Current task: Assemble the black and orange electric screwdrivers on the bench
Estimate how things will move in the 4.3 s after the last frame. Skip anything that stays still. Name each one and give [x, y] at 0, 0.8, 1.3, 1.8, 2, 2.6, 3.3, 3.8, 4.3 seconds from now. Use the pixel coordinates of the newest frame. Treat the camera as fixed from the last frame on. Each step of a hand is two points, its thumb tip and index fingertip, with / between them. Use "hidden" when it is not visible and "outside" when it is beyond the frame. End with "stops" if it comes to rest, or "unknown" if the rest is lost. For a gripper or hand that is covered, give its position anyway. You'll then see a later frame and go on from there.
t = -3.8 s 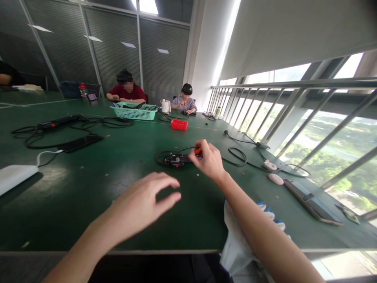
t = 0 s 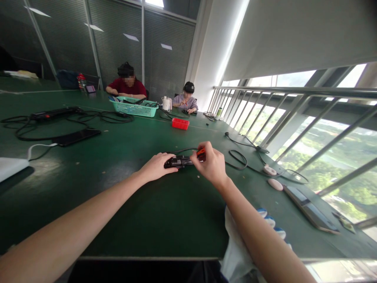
orange-handled manual screwdriver: [200, 152] [201, 149] [204, 152] [197, 150] [200, 151] [188, 158] [204, 149] [201, 149] [201, 153]
right hand: [196, 153]/[199, 151] [195, 150]/[201, 145] [197, 152]/[201, 148] [193, 156]/[195, 146] [193, 153]/[198, 145] [181, 159]/[185, 153] [199, 149]/[203, 146] [196, 151]/[200, 145] [195, 152]/[197, 150]

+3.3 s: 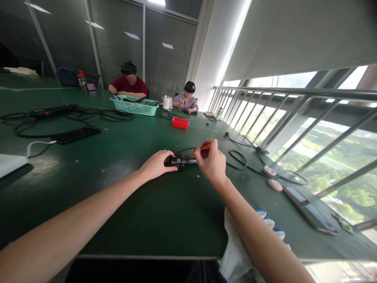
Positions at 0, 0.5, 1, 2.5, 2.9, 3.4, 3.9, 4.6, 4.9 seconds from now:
black corded electric screwdriver: [187, 160] [187, 160] [186, 161] [189, 166] [224, 162] [231, 164] [233, 164] [234, 169] [234, 169]
orange-handled manual screwdriver: [204, 149] [201, 148] [201, 152] [195, 164] [224, 159] [233, 162] [233, 163] [235, 144] [232, 145]
left hand: [178, 169]/[175, 159] [178, 169]/[175, 159] [178, 169]/[175, 159] [181, 171]/[183, 158] [181, 169]/[182, 162] stops
right hand: [199, 148]/[203, 145] [196, 150]/[200, 144] [196, 152]/[197, 149] [189, 173]/[187, 162] [217, 168]/[221, 160] [225, 167]/[227, 162] [225, 168]/[227, 160] [228, 144]/[232, 142] [225, 145]/[229, 144]

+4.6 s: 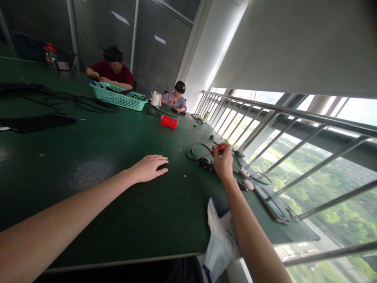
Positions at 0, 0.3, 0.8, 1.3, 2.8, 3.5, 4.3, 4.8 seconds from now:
orange-handled manual screwdriver: [221, 148] [218, 148] [218, 147] [215, 163] [218, 158] [213, 165] [207, 165] [227, 168]
black screwdriver housing cover: hidden hidden hidden hidden [194, 169] [194, 169] [196, 160] [219, 167]
left hand: [168, 170]/[170, 163] [168, 170]/[169, 163] [168, 170]/[170, 163] [168, 170]/[170, 163] [172, 178]/[176, 170] [165, 176]/[165, 174] [178, 197]/[186, 176] [181, 189]/[186, 187]
right hand: [215, 148]/[218, 146] [212, 148]/[215, 147] [216, 149]/[218, 144] [208, 169]/[211, 163] [209, 159]/[211, 160] [212, 161]/[212, 163] [201, 168]/[204, 164] [218, 176]/[220, 165]

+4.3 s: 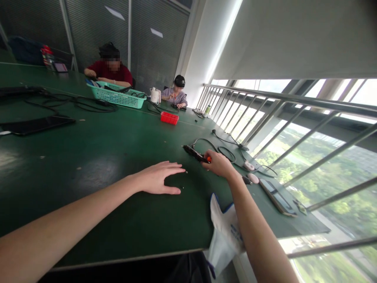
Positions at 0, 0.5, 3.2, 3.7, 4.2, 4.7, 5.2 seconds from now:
black corded electric screwdriver: [223, 167] [224, 164] [199, 158] [193, 159] [192, 158] [197, 156] [192, 156]
orange-handled manual screwdriver: [209, 160] [230, 162] [184, 159] [194, 153] [185, 154] [182, 154] [170, 168]
black screwdriver housing cover: [198, 155] [222, 161] hidden hidden hidden hidden hidden
left hand: [180, 193]/[187, 171] [182, 185]/[187, 183] unknown
right hand: [203, 163]/[206, 159] [221, 171]/[223, 159] [177, 161]/[174, 158] [189, 151]/[186, 149] [181, 154]/[180, 151] [177, 151]/[173, 149] [161, 169]/[161, 166]

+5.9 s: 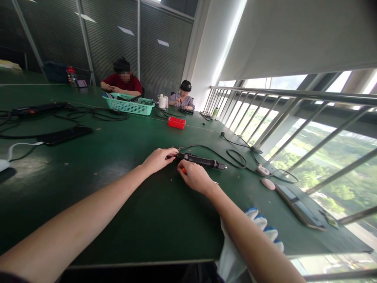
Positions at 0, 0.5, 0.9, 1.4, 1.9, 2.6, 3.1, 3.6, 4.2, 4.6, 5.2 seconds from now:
black corded electric screwdriver: [199, 161] [198, 161] [197, 161] [196, 161] [187, 163] stops
orange-handled manual screwdriver: [184, 171] [197, 159] [197, 162] [183, 175] [194, 162] [192, 164] [202, 162] [203, 149] [204, 152] [202, 154] [201, 156]
left hand: [175, 158]/[180, 155] [175, 159]/[179, 157] [175, 161]/[178, 156] [173, 164]/[174, 159] [173, 170]/[170, 161] [176, 170]/[176, 160] stops
right hand: [181, 170]/[180, 169] [192, 158]/[190, 156] [192, 160]/[190, 159] [176, 180]/[175, 178] [189, 161]/[188, 160] [188, 162]/[182, 159] [198, 164]/[196, 160] [201, 155]/[197, 148] [197, 152]/[204, 147] [196, 156]/[200, 149] [193, 155]/[199, 152]

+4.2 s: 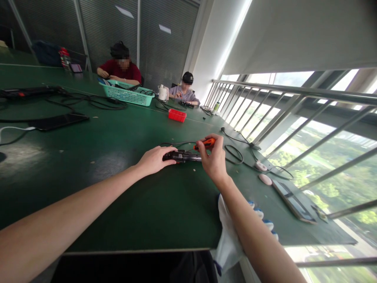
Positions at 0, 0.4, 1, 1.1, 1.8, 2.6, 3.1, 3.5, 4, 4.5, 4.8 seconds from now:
orange-handled manual screwdriver: [206, 144] [203, 147] [202, 148] [200, 149] [191, 153] [197, 154] [197, 149] [201, 149] [197, 152] [186, 154] [186, 154]
left hand: [176, 162]/[177, 151] [175, 162]/[177, 150] [176, 162]/[175, 151] [176, 163]/[175, 151] [176, 163]/[176, 151] [171, 159]/[171, 147] stops
right hand: [199, 144]/[206, 139] [197, 148]/[202, 141] [195, 147]/[201, 144] [191, 149]/[197, 145] [184, 155]/[187, 146] [191, 152]/[194, 149] [192, 152]/[196, 143] [194, 150]/[198, 143] [189, 153]/[194, 147] [181, 156]/[182, 148] [181, 157]/[182, 150]

